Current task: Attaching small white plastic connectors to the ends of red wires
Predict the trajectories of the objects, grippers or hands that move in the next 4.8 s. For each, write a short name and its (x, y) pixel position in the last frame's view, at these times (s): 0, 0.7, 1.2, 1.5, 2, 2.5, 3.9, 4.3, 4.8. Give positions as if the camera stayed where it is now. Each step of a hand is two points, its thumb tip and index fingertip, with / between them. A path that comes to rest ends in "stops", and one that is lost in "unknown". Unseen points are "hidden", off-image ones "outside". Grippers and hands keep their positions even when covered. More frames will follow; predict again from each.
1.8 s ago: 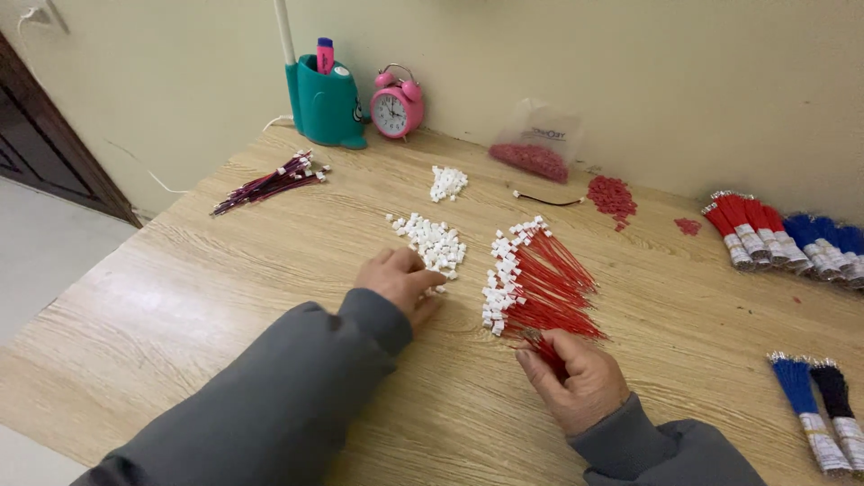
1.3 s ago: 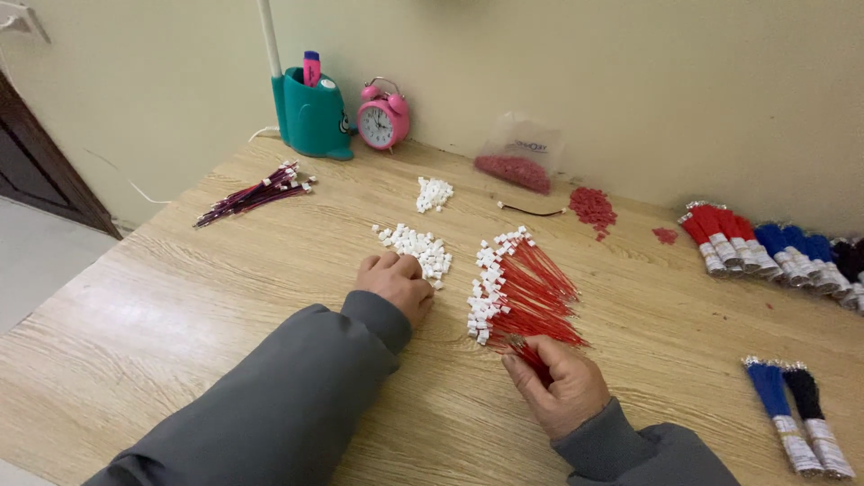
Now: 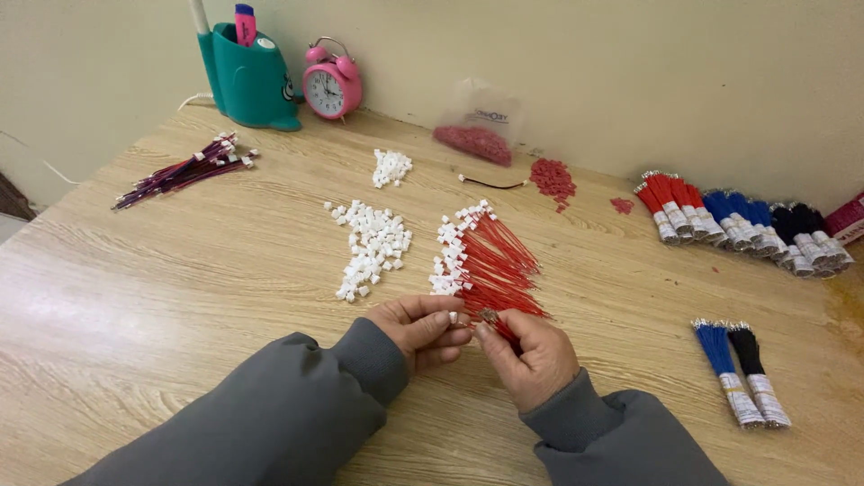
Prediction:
bunch of red wires: (499, 328) (496, 329) (492, 331) (570, 293) (539, 302) (486, 323) (496, 335) (505, 329) (504, 330)
small white connector: (454, 317) (457, 324) (451, 328) (448, 331) (442, 336) (442, 336) hidden hidden hidden
left hand: (446, 318)/(460, 306) (451, 324)/(460, 314) (455, 325)/(462, 316) (459, 311)/(463, 311) (359, 300)/(346, 279) (371, 297)/(367, 280) (464, 329)/(462, 327) (465, 332)/(465, 328) (459, 327)/(462, 324)
right hand: (480, 329)/(486, 341) (478, 330)/(489, 344) (472, 330)/(484, 342) (548, 284)/(540, 295) (527, 307)/(527, 288) (476, 333)/(488, 336) (478, 341)/(478, 343) (480, 333)/(476, 324) (479, 335)/(487, 341)

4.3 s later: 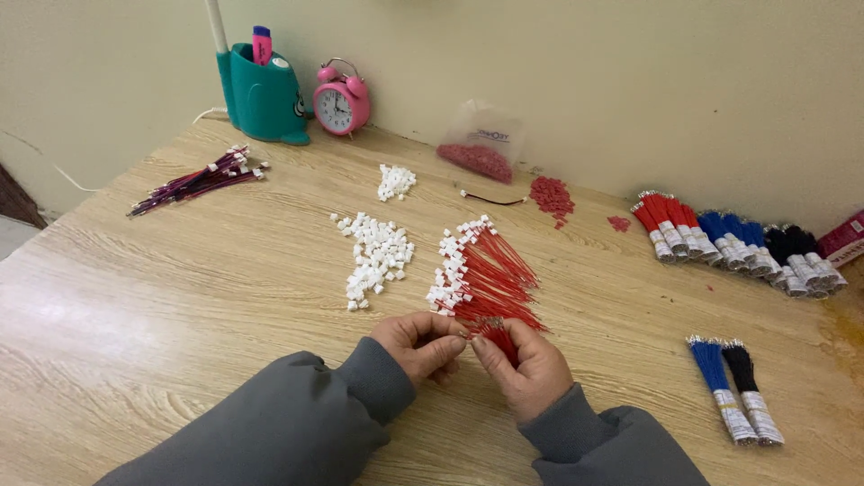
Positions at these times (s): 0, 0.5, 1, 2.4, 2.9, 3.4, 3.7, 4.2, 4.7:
bunch of red wires: (501, 340) (500, 341) (506, 338) (505, 342) (501, 347) (561, 317) (579, 307) (540, 321) (525, 334)
small white connector: hidden hidden (446, 331) (455, 336) (458, 340) (452, 345) stops
left hand: (462, 342)/(463, 338) (456, 338)/(459, 334) (447, 335)/(457, 321) (449, 341)/(458, 323) (455, 343)/(462, 330) (453, 331)/(459, 327) (404, 315)/(407, 286) (371, 303)/(370, 294) (377, 298)/(378, 290)
right hand: (477, 343)/(473, 335) (476, 345)/(483, 351) (477, 346)/(486, 347) (479, 347)/(483, 350) (474, 348)/(481, 349) (542, 309)/(525, 315) (563, 305)/(555, 297) (527, 323)/(528, 322) (504, 331)/(505, 331)

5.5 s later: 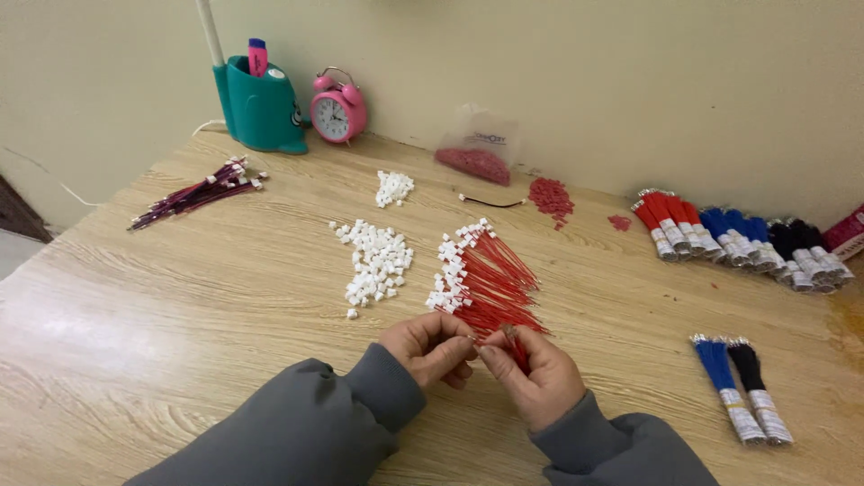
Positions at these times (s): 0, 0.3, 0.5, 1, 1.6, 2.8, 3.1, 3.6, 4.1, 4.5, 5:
bunch of red wires: (517, 348) (520, 346) (524, 346) (526, 344) (520, 350) (503, 352) (582, 317) (496, 350) (478, 319) (481, 328) (481, 328)
small white connector: hidden hidden hidden (466, 339) (471, 345) (475, 344) (466, 348) (451, 354) (451, 354) hidden hidden
left hand: (466, 341)/(470, 342) (466, 341)/(470, 342) (466, 342)/(472, 339) (458, 340)/(469, 330) (459, 347)/(474, 332) (469, 343)/(472, 338) (459, 338)/(460, 332) (365, 307)/(342, 315) (364, 307)/(353, 307) (455, 329)/(455, 319) (454, 328)/(458, 321)
right hand: (485, 350)/(488, 351) (485, 351)/(491, 349) (491, 349)/(492, 348) (493, 348)/(496, 350) (489, 354)/(491, 356) (484, 352)/(480, 348) (562, 308)/(546, 312) (481, 355)/(476, 349) (470, 326)/(478, 333) (467, 337)/(464, 339) (468, 337)/(472, 347)

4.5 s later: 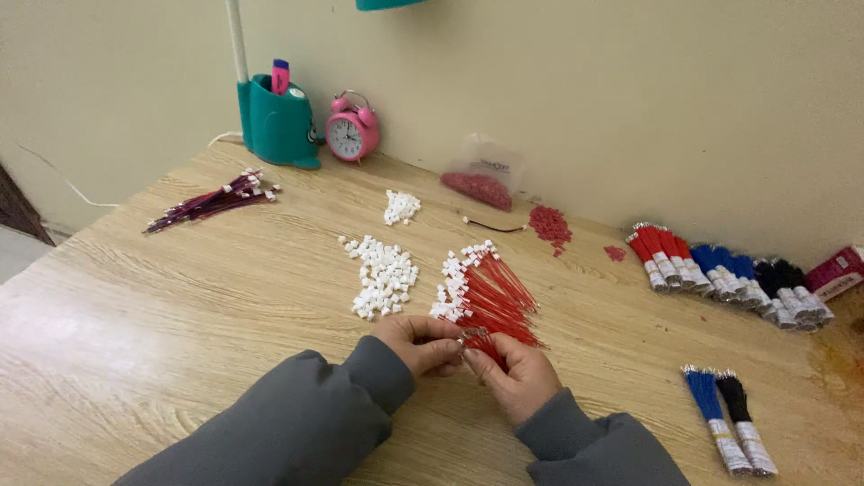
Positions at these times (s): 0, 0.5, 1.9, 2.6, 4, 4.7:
bunch of red wires: (483, 346) (483, 346) (496, 341) (495, 344) (515, 334) (483, 341)
small white connector: hidden hidden (454, 336) (465, 338) (449, 357) (449, 357)
left hand: (457, 346)/(457, 336) (456, 344)/(460, 338) (446, 340)/(456, 327) (451, 346)/(461, 332) (379, 312)/(372, 310) (454, 336)/(461, 327)
right hand: (469, 353)/(466, 356) (470, 353)/(473, 364) (475, 350)/(475, 347) (475, 352)/(480, 356) (504, 331)/(492, 325) (473, 347)/(477, 362)

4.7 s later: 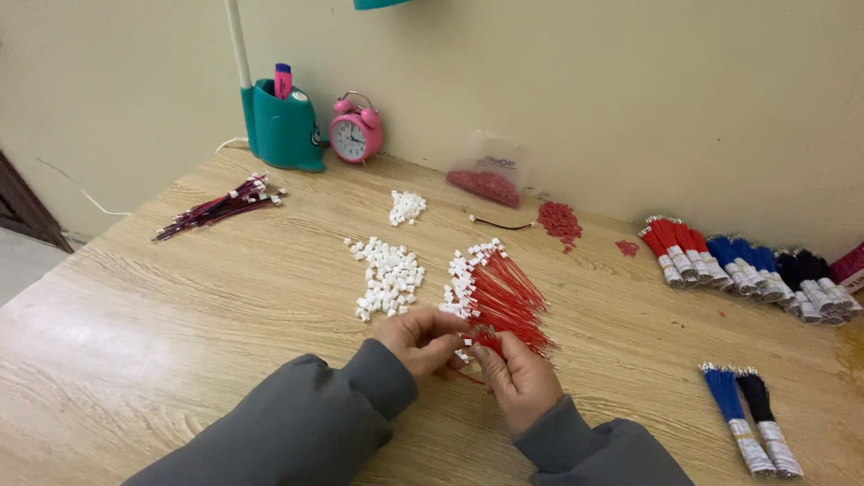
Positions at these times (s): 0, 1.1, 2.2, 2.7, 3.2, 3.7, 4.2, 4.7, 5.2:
bunch of red wires: (489, 343) (502, 349) (511, 351) (508, 355) (496, 357) (570, 320) (523, 337) (503, 350) (492, 359)
small white connector: hidden hidden (457, 339) (461, 344) (453, 357) (444, 370) stops
left hand: (459, 338)/(466, 329) (462, 343)/(468, 342) (453, 350)/(456, 328) (456, 349)/(457, 330) (463, 357)/(464, 338) (443, 343)/(450, 324) (373, 310)/(374, 295) (420, 319)/(424, 303) (462, 355)/(466, 344)
right hand: (479, 349)/(484, 365) (482, 349)/(482, 347) (481, 351)/(482, 351) (482, 357)/(481, 353) (478, 361)/(477, 356) (551, 316)/(541, 313) (510, 338)/(511, 344) (487, 349)/(486, 346) (476, 362)/(480, 371)

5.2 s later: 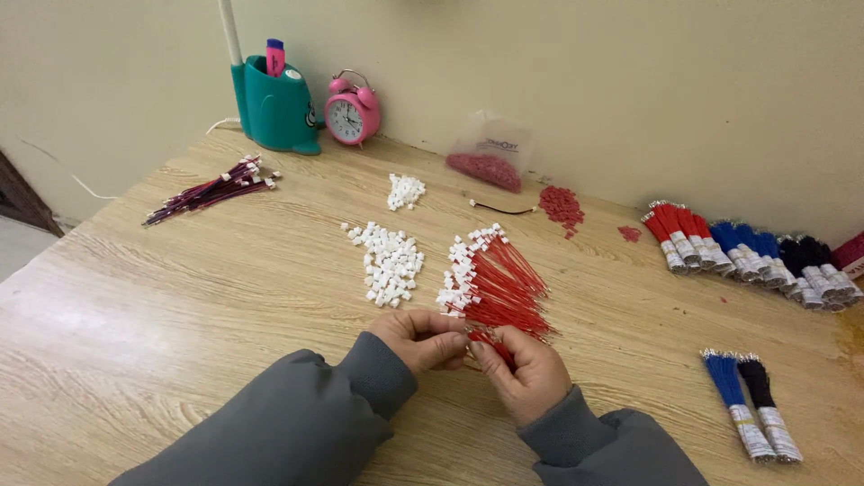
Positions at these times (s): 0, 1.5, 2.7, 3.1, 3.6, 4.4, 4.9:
bunch of red wires: (491, 346) (508, 345) (503, 352) (495, 352) (499, 336) (506, 325) (498, 327)
small white connector: hidden (455, 335) (455, 334) (458, 341) (454, 345) (447, 352) (447, 352)
left hand: (461, 342)/(465, 331) (453, 347)/(453, 316) (450, 350)/(451, 315) (457, 351)/(455, 328) (411, 300)/(424, 288) (389, 301)/(379, 294) (384, 298)/(371, 289)
right hand: (476, 349)/(479, 358) (480, 344)/(482, 347) (480, 352)/(483, 350) (475, 352)/(481, 357) (487, 340)/(485, 337) (501, 332)/(501, 322) (495, 336)/(496, 329)

